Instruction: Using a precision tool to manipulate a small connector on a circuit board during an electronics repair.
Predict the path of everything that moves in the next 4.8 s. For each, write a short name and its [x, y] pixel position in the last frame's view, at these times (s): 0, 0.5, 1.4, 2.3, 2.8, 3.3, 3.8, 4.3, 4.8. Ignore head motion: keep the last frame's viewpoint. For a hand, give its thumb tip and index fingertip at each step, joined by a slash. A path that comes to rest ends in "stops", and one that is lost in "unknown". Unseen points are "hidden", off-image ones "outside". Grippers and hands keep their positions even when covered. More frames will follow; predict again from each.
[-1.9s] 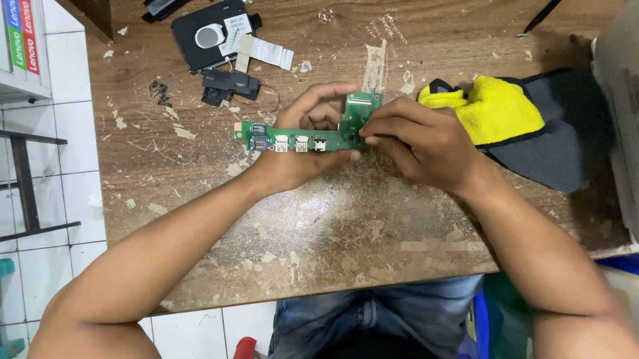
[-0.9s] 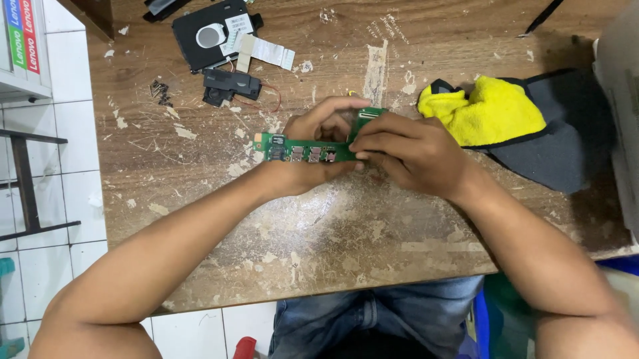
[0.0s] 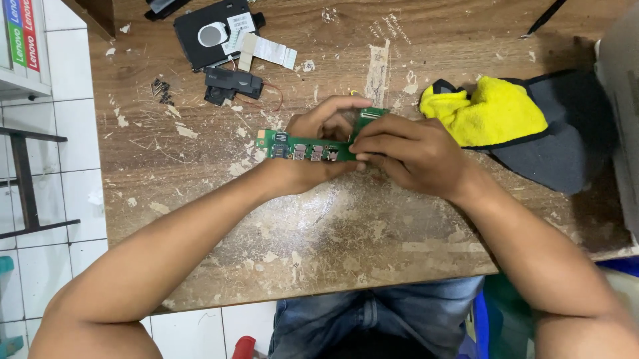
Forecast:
green L-shaped circuit board: [338, 151] [339, 148] [337, 145] [339, 154] [332, 138] [336, 147] [339, 152] [334, 146] [333, 138]
left hand: [366, 167]/[369, 104] [367, 165]/[369, 103] [362, 163]/[366, 95] [369, 174]/[372, 106] [364, 154]/[357, 80] [369, 168]/[368, 95] [370, 172]/[371, 104] [367, 164]/[365, 93] [365, 154]/[357, 80]
right hand: [358, 148]/[353, 150] [360, 146]/[356, 150] [357, 156]/[352, 157] [368, 134]/[363, 138] [371, 130]/[368, 133] [362, 141]/[357, 145] [361, 142]/[356, 146] [367, 136]/[365, 138] [365, 142]/[361, 147]

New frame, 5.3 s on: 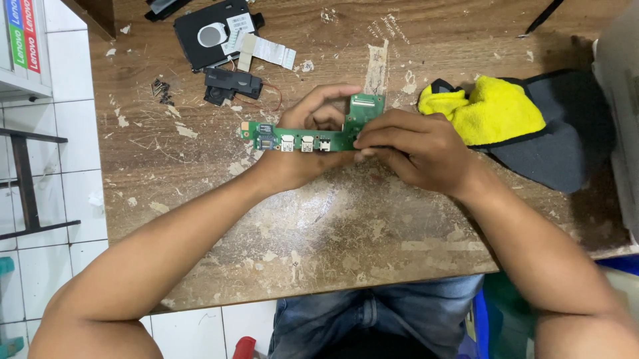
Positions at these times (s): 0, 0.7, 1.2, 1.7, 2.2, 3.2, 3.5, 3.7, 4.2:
green L-shaped circuit board: [334, 141] [330, 137] [335, 147] [335, 146] [332, 138] [336, 144] [338, 149] [333, 141] [344, 153]
left hand: [364, 157]/[359, 84] [362, 151]/[354, 77] [369, 164]/[366, 93] [366, 164]/[362, 92] [364, 154]/[355, 82] [366, 163]/[365, 93] [367, 167]/[366, 98] [364, 156]/[360, 84] [359, 175]/[377, 101]
right hand: [362, 143]/[356, 147] [367, 137]/[363, 141] [367, 133]/[364, 136] [365, 135]/[362, 138] [363, 140]/[361, 145] [360, 149]/[355, 150] [364, 137]/[360, 138] [370, 128]/[365, 131] [372, 128]/[369, 130]

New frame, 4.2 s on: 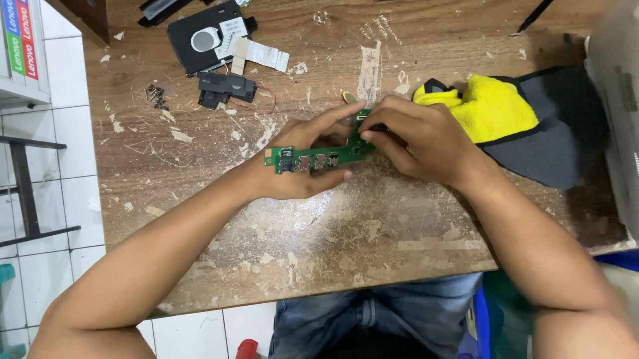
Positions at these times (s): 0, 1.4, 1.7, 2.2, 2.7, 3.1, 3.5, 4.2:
green L-shaped circuit board: [337, 155] [331, 166] [332, 167] [333, 166] [333, 167] [340, 160] [335, 165] [334, 166]
small yellow-handled precision tool: hidden [376, 103] [374, 104] [380, 102] [382, 107] [394, 101] [386, 108] [387, 99]
left hand: [353, 176]/[369, 102] [283, 174]/[312, 147] [311, 184]/[324, 149] outside outside/[449, 357] [370, 148]/[371, 155] [417, 246]/[414, 249] outside
right hand: [365, 129]/[362, 130] [370, 132]/[386, 133] [368, 133]/[382, 138] [360, 145]/[364, 142] [358, 149]/[361, 146] [365, 149]/[368, 146] [356, 156]/[357, 153] [356, 143]/[357, 139]

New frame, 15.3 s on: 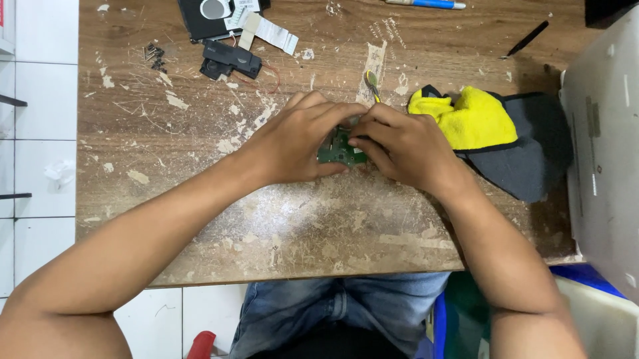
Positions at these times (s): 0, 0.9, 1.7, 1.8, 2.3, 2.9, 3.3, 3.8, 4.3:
left hand: [341, 171]/[364, 110] [349, 181]/[372, 98] [348, 182]/[371, 98] [346, 183]/[369, 98] [348, 182]/[366, 100] [345, 182]/[366, 106] [346, 182]/[368, 107] [347, 182]/[371, 104] [345, 184]/[370, 102]

